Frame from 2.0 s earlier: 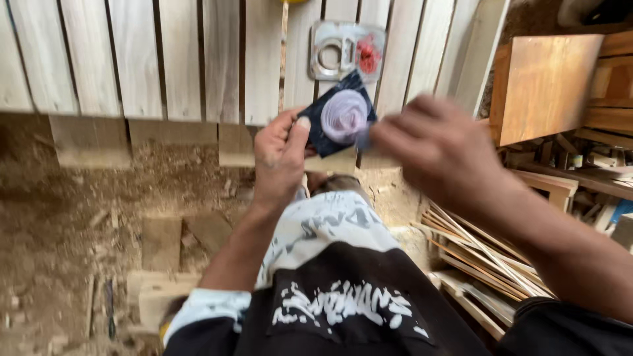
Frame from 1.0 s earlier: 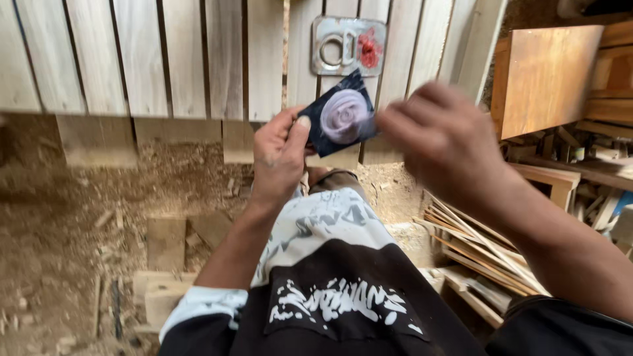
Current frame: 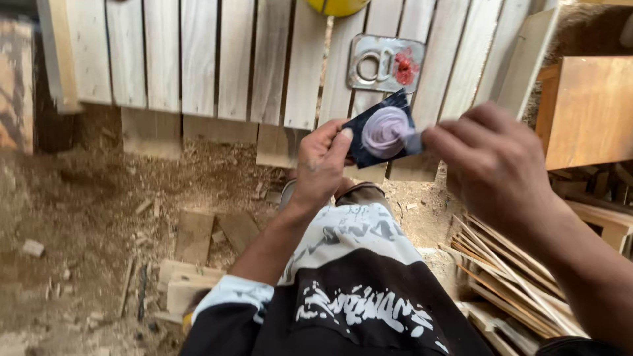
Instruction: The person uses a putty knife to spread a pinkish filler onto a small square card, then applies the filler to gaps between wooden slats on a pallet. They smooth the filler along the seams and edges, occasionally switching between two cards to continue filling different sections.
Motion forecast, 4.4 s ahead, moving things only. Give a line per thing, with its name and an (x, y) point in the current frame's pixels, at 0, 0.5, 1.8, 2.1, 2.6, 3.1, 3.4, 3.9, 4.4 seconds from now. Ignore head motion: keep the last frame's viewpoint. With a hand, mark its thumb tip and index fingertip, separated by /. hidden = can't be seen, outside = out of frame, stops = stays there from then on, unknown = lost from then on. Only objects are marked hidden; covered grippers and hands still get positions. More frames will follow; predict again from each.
dark square card with pink filler blob: (381, 132) (380, 125) (380, 134) (400, 140) (445, 162) (457, 161) (454, 159) (434, 145) (437, 131)
blue-black flat scraper card: (416, 142) (412, 139) (405, 140) (477, 165) (517, 171) (558, 168) (558, 143) (488, 179) (497, 156)
left hand: (348, 132)/(361, 128) (347, 129)/(361, 124) (351, 134)/(364, 131) (363, 138)/(376, 134) (405, 151)/(418, 148) (419, 150)/(431, 148) (422, 146)/(434, 144) (411, 135)/(423, 135) (416, 121)/(428, 124)
right hand: (420, 144)/(412, 145) (414, 145)/(413, 145) (414, 147)/(414, 148) (482, 174)/(482, 160) (522, 185)/(518, 173) (575, 171)/(589, 160) (573, 146)/(580, 124) (497, 178)/(500, 166) (493, 166)/(485, 153)

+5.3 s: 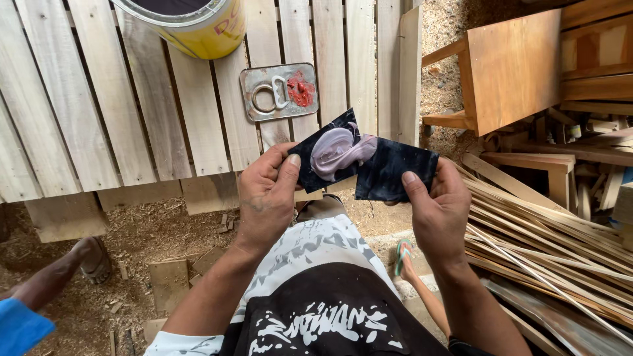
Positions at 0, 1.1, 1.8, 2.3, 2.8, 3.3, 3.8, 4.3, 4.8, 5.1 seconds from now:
dark square card with pink filler blob: (327, 152) (311, 133) (310, 134) (309, 138) (301, 141) (302, 141) (301, 142) (294, 132) (301, 155) (318, 159)
blue-black flat scraper card: (395, 170) (361, 149) (366, 150) (351, 134) (360, 163) (341, 167) (335, 162) (336, 128) (352, 170) (369, 172)
left hand: (297, 157)/(311, 149) (284, 125)/(302, 126) (280, 126)/(295, 120) (275, 139)/(291, 130) (279, 144)/(294, 138) (285, 159)/(296, 150) (279, 154)/(294, 146) (272, 141)/(284, 130) (276, 175)/(277, 160) (292, 173)/(300, 156)
right hand: (407, 174)/(410, 164) (368, 173)/(356, 164) (358, 171)/(345, 164) (376, 142)/(367, 132) (370, 162)/(364, 159) (350, 171)/(343, 160) (352, 184)/(337, 172) (357, 146)/(334, 140) (369, 172)/(359, 159) (390, 177)/(374, 167)

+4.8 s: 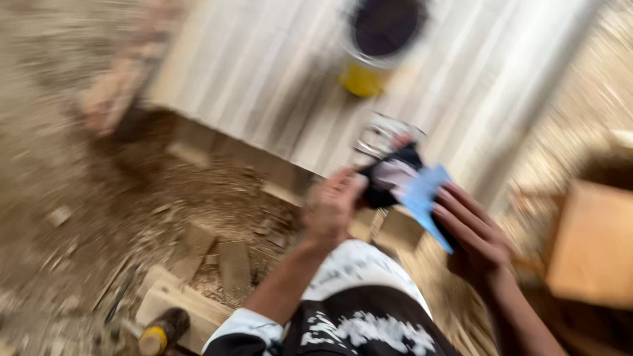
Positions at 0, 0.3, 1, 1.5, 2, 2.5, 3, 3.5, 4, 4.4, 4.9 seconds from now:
dark square card with pink filler blob: (390, 177) (401, 186) (429, 195) (423, 199) (443, 239) (450, 237) (449, 243) (441, 238) (474, 245) (524, 291) (520, 282)
blue-black flat scraper card: (427, 204) (443, 209) (482, 196) (524, 198) (533, 221) (491, 211) (483, 222) (488, 264) (536, 303) (584, 343) outside
left hand: (363, 180)/(370, 171) (376, 184)/(389, 177) (399, 186)/(410, 182) (392, 190)/(402, 183) (415, 217)/(424, 220) (419, 218)/(430, 222) (417, 217)/(429, 221) (411, 210)/(423, 214) (440, 227)/(452, 229) (487, 274)/(503, 274) (491, 274)/(501, 269)
right hand: (440, 214)/(438, 197) (458, 222)/(450, 206) (483, 214)/(487, 198) (528, 216)/(534, 200) (565, 220)/(504, 184) (506, 219)/(488, 177) (489, 227)/(485, 195) (506, 262)/(514, 248) (536, 318)/(560, 316) outside outside

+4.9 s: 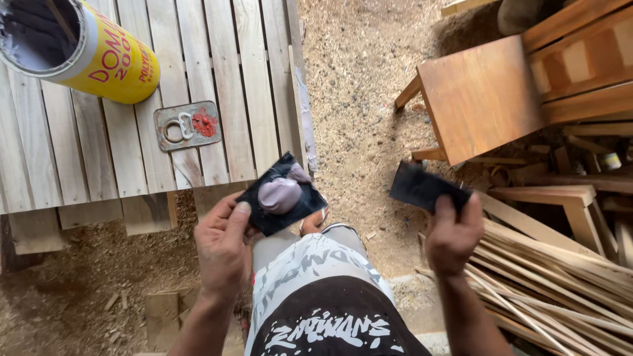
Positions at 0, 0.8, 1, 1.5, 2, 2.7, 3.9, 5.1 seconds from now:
dark square card with pink filler blob: (282, 196) (270, 194) (261, 187) (261, 189) (296, 179) (368, 191) (380, 233) (362, 195)
blue-black flat scraper card: (428, 191) (333, 164) (335, 170) (326, 174) (351, 193) (411, 179) (398, 233) (398, 142)
left hand: (245, 206)/(258, 196) (236, 184)/(252, 181) (229, 180)/(245, 176) (235, 176)/(251, 176) (271, 170)/(285, 168) (346, 189)/(356, 187) (359, 230)/(372, 227) (341, 200)/(347, 194)
right hand: (438, 197)/(438, 194) (350, 170)/(351, 156) (349, 172)/(348, 158) (333, 172)/(333, 164) (357, 195)/(359, 190) (428, 196)/(413, 178) (416, 232)/(403, 225) (404, 128)/(396, 126)

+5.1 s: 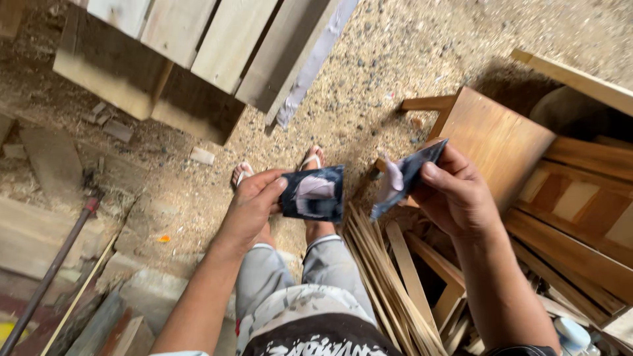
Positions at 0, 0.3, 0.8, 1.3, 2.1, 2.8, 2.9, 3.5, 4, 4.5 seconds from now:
dark square card with pink filler blob: (313, 194) (290, 201) (298, 207) (304, 199) (304, 193) stops
blue-black flat scraper card: (408, 178) (381, 133) (329, 101) (321, 90) (330, 106) (326, 81) (326, 79) (324, 84) (323, 103) (318, 105)
left hand: (284, 183)/(296, 179) (263, 191)/(274, 185) (273, 196)/(284, 192) (280, 188)/(290, 188) (279, 183)/(288, 180) stops
right hand: (429, 168)/(422, 157) (400, 143)/(398, 129) (337, 126)/(329, 116) (331, 110)/(321, 106) (341, 130)/(333, 121) (341, 107)/(330, 94) (340, 104)/(330, 91) (337, 109)/(328, 96) (336, 126)/(327, 115) (331, 131)/(322, 119)

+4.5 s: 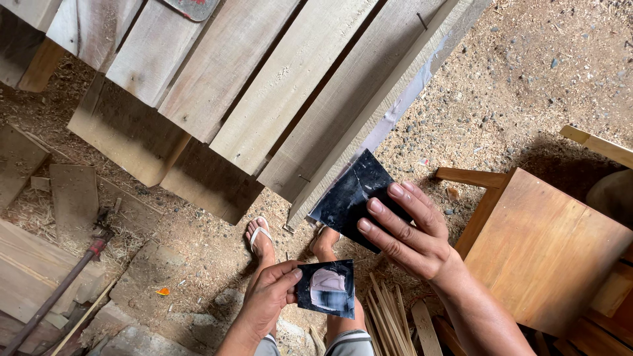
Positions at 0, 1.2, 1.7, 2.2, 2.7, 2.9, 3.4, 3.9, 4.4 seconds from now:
dark square card with pink filler blob: (325, 288) (312, 273) (299, 288) (284, 305) (266, 304) (266, 302) (269, 304) (280, 305) (288, 304)
blue-black flat scraper card: (356, 200) (342, 194) (425, 254) (380, 249) (351, 247) (342, 251) (338, 264) (368, 245) (373, 248)
left hand: (298, 271)/(307, 268) (288, 258)/(295, 255) (272, 278)/(283, 275) (256, 290)/(266, 288) (238, 288)/(251, 288) (237, 287)/(250, 285) (241, 286)/(254, 285) (251, 290)/(264, 285) (256, 294)/(271, 287)
right hand: (371, 233)/(361, 220) (341, 209)/(342, 204) (432, 274)/(431, 257) (371, 272)/(373, 252) (335, 265)/(337, 246) (328, 271)/(329, 252) (333, 289)/(328, 270) (381, 280)/(362, 256) (387, 272)/(372, 255)

